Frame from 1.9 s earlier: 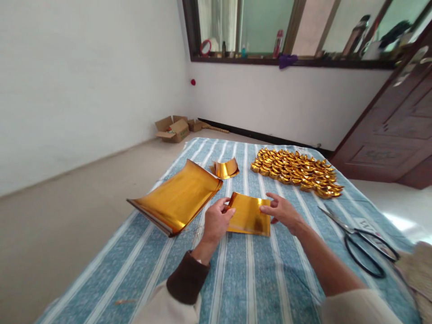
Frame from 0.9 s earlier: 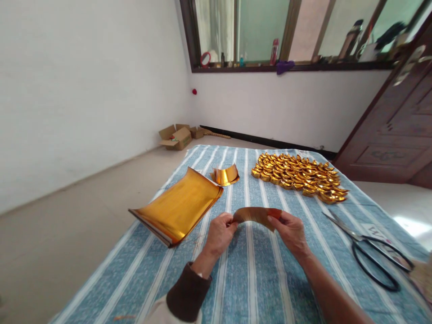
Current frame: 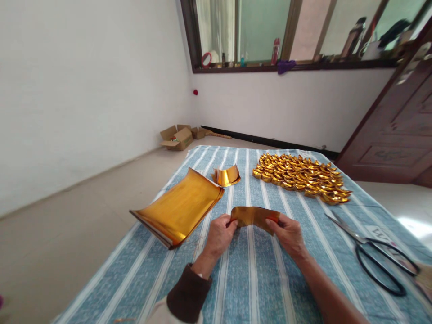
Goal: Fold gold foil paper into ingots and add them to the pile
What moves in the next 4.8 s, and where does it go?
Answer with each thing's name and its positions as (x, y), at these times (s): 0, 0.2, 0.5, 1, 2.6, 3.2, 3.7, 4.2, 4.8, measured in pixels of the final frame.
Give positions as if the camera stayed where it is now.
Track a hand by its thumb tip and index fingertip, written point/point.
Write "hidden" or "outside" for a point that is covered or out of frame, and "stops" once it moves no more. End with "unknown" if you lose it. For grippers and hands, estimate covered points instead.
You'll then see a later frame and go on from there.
small gold foil piece: (254, 217) (256, 216) (247, 206) (229, 174) stops
large white-backed gold foil sheet: (180, 206) (180, 206) (180, 206) (180, 206) (180, 206) (180, 211) (180, 210) (180, 201) (256, 245)
left hand: (236, 222)/(239, 226) (236, 221)/(240, 226) (228, 208)/(229, 215) (219, 176)/(220, 175) (163, 247)/(168, 252) (163, 244)/(163, 250) (163, 243)/(160, 252) (172, 222)/(169, 232) outside/(285, 310)
right hand: (267, 220)/(265, 219) (267, 220)/(264, 220) (257, 199)/(257, 202) (235, 168)/(234, 168) (252, 263)/(252, 268) (254, 264)/(252, 267) (257, 263)/(252, 263) (255, 262)/(250, 260) (282, 279)/(276, 284)

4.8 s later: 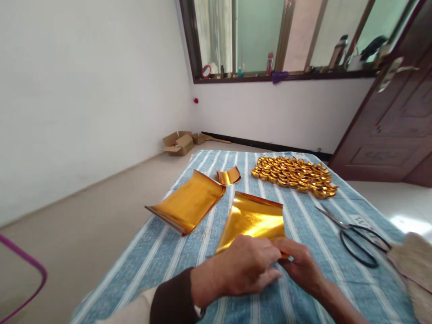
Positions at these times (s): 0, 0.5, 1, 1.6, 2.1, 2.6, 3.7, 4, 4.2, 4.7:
large white-backed gold foil sheet: (253, 225) (278, 232) (272, 229) (269, 223) (272, 221) (273, 222) (273, 221) (274, 222) (274, 222) (269, 218)
left hand: (278, 277)/(275, 270) (243, 242)/(253, 229) (254, 219)/(254, 216) (243, 209)/(243, 202) (275, 239)/(270, 227) (277, 241)/(272, 228) (276, 243)/(272, 226) (276, 244)/(272, 226) (277, 245)/(273, 225) (279, 248)/(274, 224)
right hand: (274, 253)/(270, 257) (302, 255)/(296, 256) (288, 217)/(286, 222) (291, 222)/(293, 221) (291, 221)/(292, 216) (291, 219)/(292, 215) (290, 217)/(293, 211) (291, 218)/(293, 211) (293, 219)/(295, 212) (277, 229)/(275, 231)

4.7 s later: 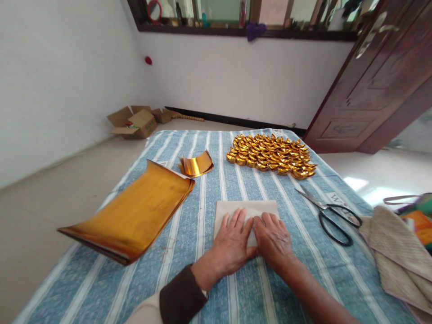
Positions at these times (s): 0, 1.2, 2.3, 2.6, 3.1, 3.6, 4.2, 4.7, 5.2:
large white-backed gold foil sheet: (248, 221) (253, 229) (249, 231) (249, 231) (249, 231) (248, 232) (249, 217) (250, 204) (248, 201)
right hand: (257, 227)/(256, 228) (273, 247)/(270, 225) (251, 246)/(250, 225) (250, 247)/(249, 226) (249, 247)/(248, 225) (261, 249)/(258, 229) (276, 232)/(270, 214) (272, 218)/(266, 207) (316, 213)/(319, 215)

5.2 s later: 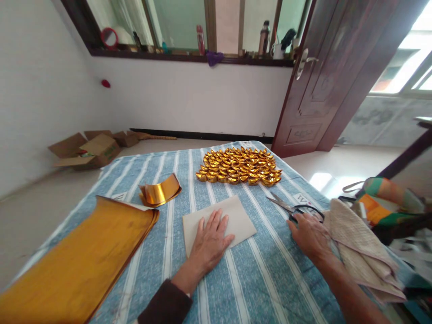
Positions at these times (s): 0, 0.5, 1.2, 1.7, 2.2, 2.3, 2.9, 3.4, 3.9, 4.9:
black-handled scissors: (292, 210) (292, 211) (273, 215) (269, 220) (271, 225) (271, 225) (268, 226) stops
left hand: (229, 236)/(227, 218) (229, 234)/(226, 214) (229, 234)/(226, 213) (229, 235)/(228, 214) (233, 236)/(230, 218) (233, 236)/(230, 218) (232, 237)/(229, 218) (234, 238)/(230, 218) (237, 232)/(233, 216) (241, 236)/(244, 219)
right hand: (289, 220)/(292, 222) (293, 220)/(295, 224) (284, 222)/(285, 222) (283, 226)/(280, 224) (284, 231)/(284, 232) (282, 232)/(283, 233) (280, 230)/(282, 235) (280, 231)/(283, 237) (280, 231)/(283, 237) (278, 231)/(285, 240)

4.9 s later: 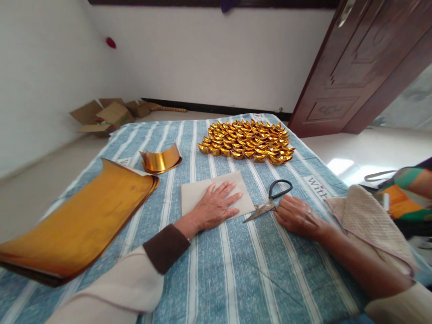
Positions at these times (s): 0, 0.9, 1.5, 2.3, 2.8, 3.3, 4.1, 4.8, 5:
black-handled scissors: (267, 207) (269, 212) (268, 216) (260, 217) (260, 219) (255, 220) (254, 221) (249, 222) (251, 224)
left hand: (237, 210)/(242, 195) (239, 210)/(243, 196) (240, 209)/(244, 197) (240, 208)/(244, 196) (240, 208)/(245, 196) (241, 208)/(245, 196) (225, 212)/(234, 205) stops
right hand: (276, 211)/(283, 220) (277, 215)/(286, 227) (277, 221)/(285, 233) (267, 221)/(274, 233) (266, 226)/(275, 238) (262, 227)/(270, 239) (261, 228)/(269, 239) (256, 229)/(264, 242) (257, 232)/(266, 243)

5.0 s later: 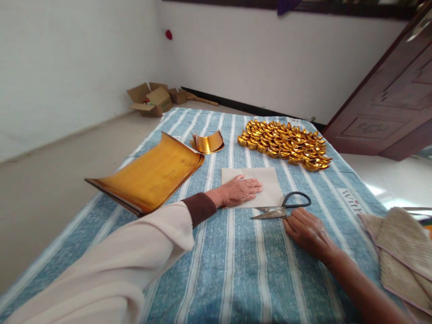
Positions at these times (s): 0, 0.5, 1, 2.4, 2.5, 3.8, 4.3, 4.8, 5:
large white-backed gold foil sheet: (252, 186) (252, 186) (252, 186) (252, 186) (252, 186) (252, 186) (252, 186) (254, 185) (263, 180)
black-handled scissors: (279, 212) (275, 212) (267, 211) (252, 212) (254, 213) (330, 203) stops
left hand: (255, 197)/(264, 192) (255, 197)/(263, 192) (255, 197)/(263, 192) (256, 198)/(263, 193) (256, 198)/(263, 193) (254, 196)/(259, 193) (232, 196)/(233, 185) (227, 203)/(226, 181) (231, 210)/(231, 189)
right hand: (285, 219)/(291, 231) (281, 218)/(286, 232) (274, 218)/(279, 231) (260, 217)/(264, 229) (261, 219)/(265, 230) (325, 204)/(326, 211) (283, 189)/(286, 195) (281, 183)/(282, 188) (291, 180)/(293, 185)

